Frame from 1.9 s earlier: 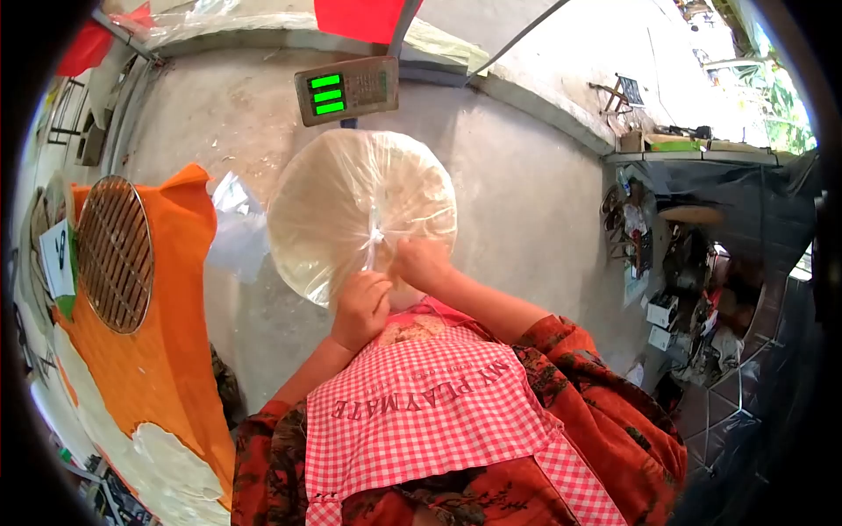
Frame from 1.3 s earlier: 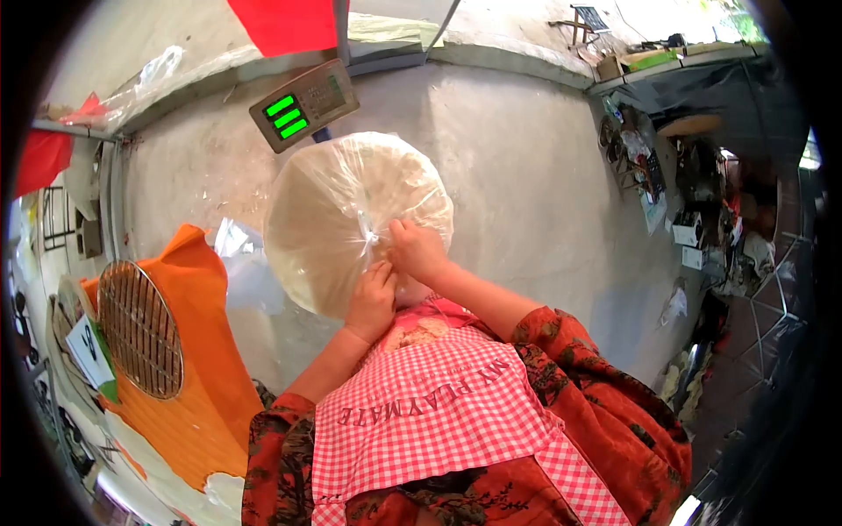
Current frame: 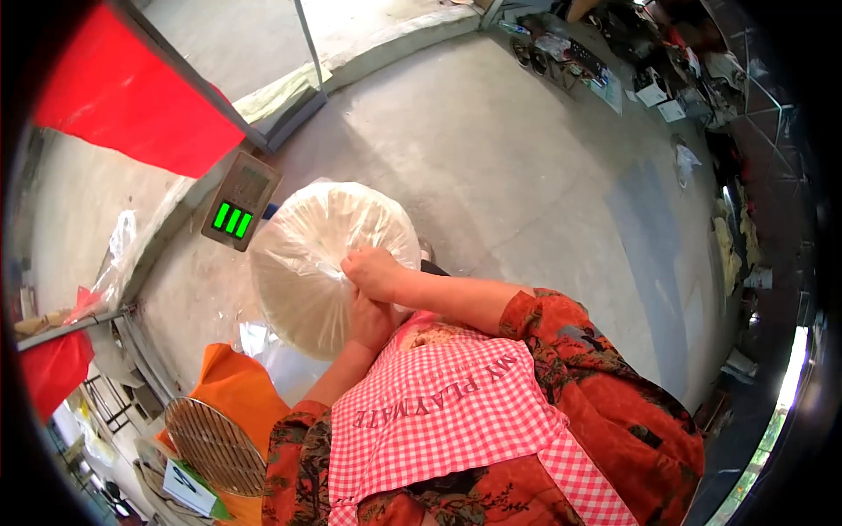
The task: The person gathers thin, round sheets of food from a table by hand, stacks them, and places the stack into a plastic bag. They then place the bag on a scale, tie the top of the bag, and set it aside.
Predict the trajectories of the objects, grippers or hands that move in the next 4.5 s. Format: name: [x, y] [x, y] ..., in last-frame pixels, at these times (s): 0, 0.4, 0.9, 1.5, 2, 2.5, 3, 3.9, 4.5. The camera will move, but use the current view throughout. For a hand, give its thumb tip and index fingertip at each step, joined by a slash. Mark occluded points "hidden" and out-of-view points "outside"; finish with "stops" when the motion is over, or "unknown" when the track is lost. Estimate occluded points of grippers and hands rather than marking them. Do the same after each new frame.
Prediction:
left hand: [405, 301]/[391, 273] [387, 290]/[386, 271] [385, 281]/[386, 261] [387, 278]/[384, 258] [386, 272]/[377, 246] [386, 256]/[375, 227] [394, 244]/[386, 212] [394, 240]/[373, 207] [396, 233]/[381, 202]

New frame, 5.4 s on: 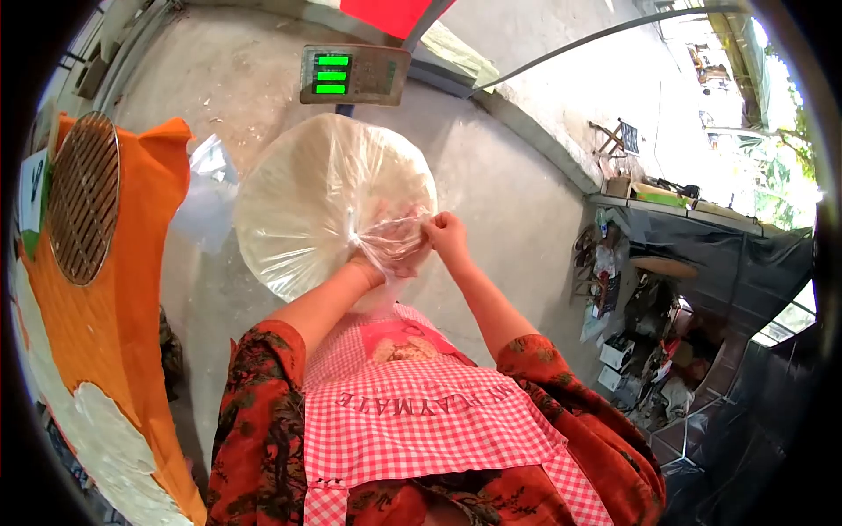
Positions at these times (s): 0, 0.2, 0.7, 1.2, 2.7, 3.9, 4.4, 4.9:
clear plastic bag of round food sheets: [337, 210] [338, 212] [336, 218] [333, 232] [322, 246] [324, 239] [326, 235] [332, 228]
left hand: [416, 265]/[430, 228] [415, 263]/[429, 229] [349, 297]/[349, 283] [351, 300]/[347, 308] [389, 300]/[389, 308] [347, 300]/[356, 307] [360, 300]/[363, 290] [350, 298]/[348, 293]
right hand: [425, 224]/[432, 225] [420, 221]/[431, 224] [419, 220]/[429, 223] [394, 248]/[399, 245] [355, 297]/[328, 298] [400, 283]/[395, 278] [386, 292]/[394, 295] [379, 289]/[365, 278]

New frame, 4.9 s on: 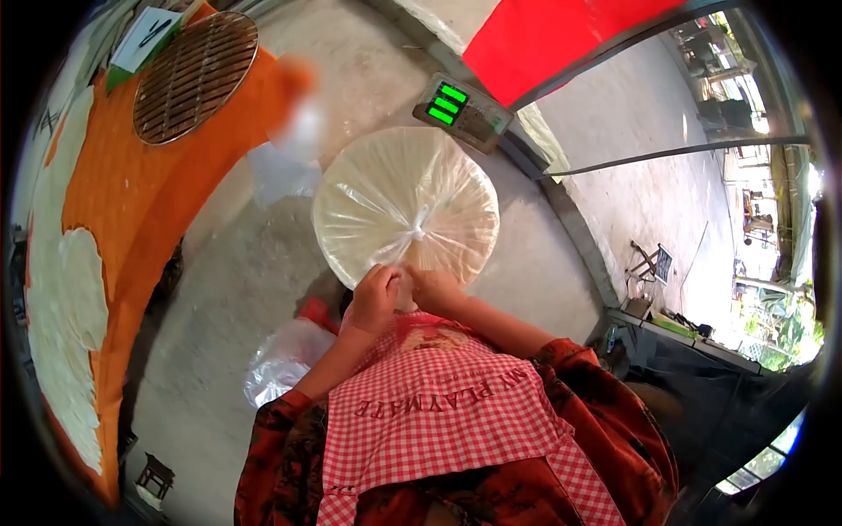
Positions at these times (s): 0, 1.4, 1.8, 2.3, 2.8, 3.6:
left hand: [395, 280]/[396, 275] [338, 299]/[339, 287] [331, 271]/[316, 244] [357, 206]/[342, 176] [341, 216]/[316, 192] [338, 206]/[325, 175]
right hand: [418, 289]/[410, 274] [421, 236]/[427, 232] [487, 212]/[506, 197] [470, 221]/[493, 201] [474, 236]/[499, 213] [458, 270]/[481, 250]

